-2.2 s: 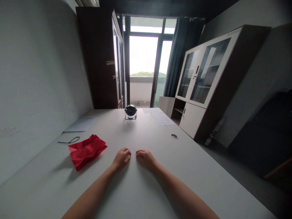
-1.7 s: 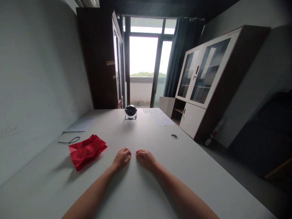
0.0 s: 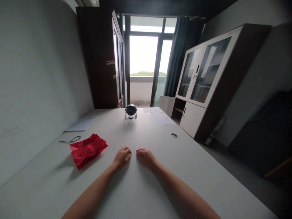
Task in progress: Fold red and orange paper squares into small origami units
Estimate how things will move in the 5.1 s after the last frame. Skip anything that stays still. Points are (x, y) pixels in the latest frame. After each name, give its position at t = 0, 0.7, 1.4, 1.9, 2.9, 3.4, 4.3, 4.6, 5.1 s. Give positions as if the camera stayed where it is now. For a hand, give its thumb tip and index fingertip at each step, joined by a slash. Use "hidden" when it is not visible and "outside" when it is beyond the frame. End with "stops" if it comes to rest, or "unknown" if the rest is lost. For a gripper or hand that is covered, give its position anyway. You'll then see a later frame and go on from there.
left hand: (130, 155)/(132, 155) (131, 156)/(132, 155) (130, 156)/(131, 155) (130, 155)/(130, 148) unknown
right hand: (140, 156)/(136, 157) (140, 156)/(136, 157) (139, 156)/(132, 155) (139, 157)/(132, 153) (135, 158)/(133, 151) (136, 158)/(134, 152) (134, 161)/(133, 151) (135, 160)/(133, 151) (138, 158)/(135, 152)

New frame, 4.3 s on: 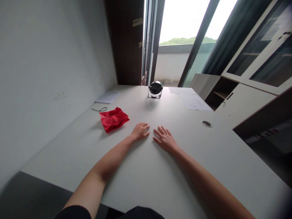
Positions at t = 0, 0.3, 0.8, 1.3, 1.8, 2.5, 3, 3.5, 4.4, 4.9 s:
creased red paper square: (114, 119) (114, 119) (113, 117) (115, 115) (136, 117) (112, 105) (116, 115) stops
left hand: (150, 133)/(150, 127) (147, 128)/(148, 125) (122, 120)/(120, 115) (124, 117)/(124, 113) (137, 124)/(140, 120) (107, 110)/(108, 104) (134, 123)/(135, 119) (150, 140)/(150, 127) (151, 139)/(151, 128) (132, 121)/(131, 116)

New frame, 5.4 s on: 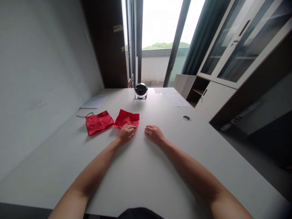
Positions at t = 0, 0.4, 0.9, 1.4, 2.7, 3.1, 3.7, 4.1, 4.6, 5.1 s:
creased red paper square: (127, 120) (138, 131) (139, 130) (140, 126) (143, 127) (140, 126) stops
left hand: (134, 133)/(136, 130) (138, 135)/(135, 138) (136, 134)/(136, 127) (135, 129)/(135, 121) (139, 129)/(140, 124) (140, 132)/(139, 125) (138, 130)/(137, 124) (135, 128)/(132, 121) (135, 129)/(131, 119) (133, 127)/(132, 118)
right hand: (146, 132)/(145, 130) (148, 130)/(146, 131) (144, 134)/(143, 131) (145, 131)/(144, 122) (148, 125)/(148, 118) (141, 131)/(141, 124) (141, 130)/(141, 124) (144, 128)/(143, 122) (143, 130)/(142, 128) (142, 132)/(139, 129)

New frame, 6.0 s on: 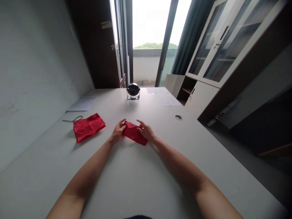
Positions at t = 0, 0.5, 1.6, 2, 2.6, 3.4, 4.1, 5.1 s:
creased red paper square: (134, 133) (135, 132) (136, 140) (134, 136) (134, 141) (133, 134) (132, 129) (135, 129)
left hand: (127, 125)/(126, 119) (130, 129)/(130, 124) (131, 128)/(132, 129) (126, 123)/(127, 126) (127, 124)/(129, 129) (129, 126)/(129, 127) (128, 124)/(127, 125) (132, 128)/(133, 126)
right hand: (138, 128)/(137, 120) (140, 126)/(136, 125) (136, 129)/(135, 130) (136, 129)/(137, 132) (134, 131)/(134, 134) (138, 126)/(138, 129) (139, 128)/(139, 128) (138, 126)/(138, 121)

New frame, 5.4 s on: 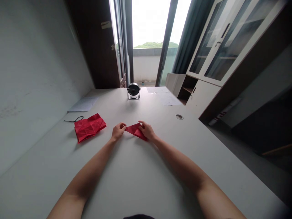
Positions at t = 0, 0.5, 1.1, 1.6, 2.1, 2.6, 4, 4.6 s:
left hand: (127, 127)/(127, 126) (136, 136)/(137, 129) (133, 133)/(132, 126) (131, 133)/(134, 128) (134, 133)/(134, 126) (133, 133)/(134, 127) (137, 133)/(134, 121) (132, 126)/(134, 124)
right hand: (140, 127)/(138, 122) (139, 129)/(138, 128) (135, 133)/(135, 126) (138, 131)/(135, 126) (142, 128)/(144, 122) (141, 129)/(139, 124) (140, 127)/(138, 126) (142, 124)/(139, 124)

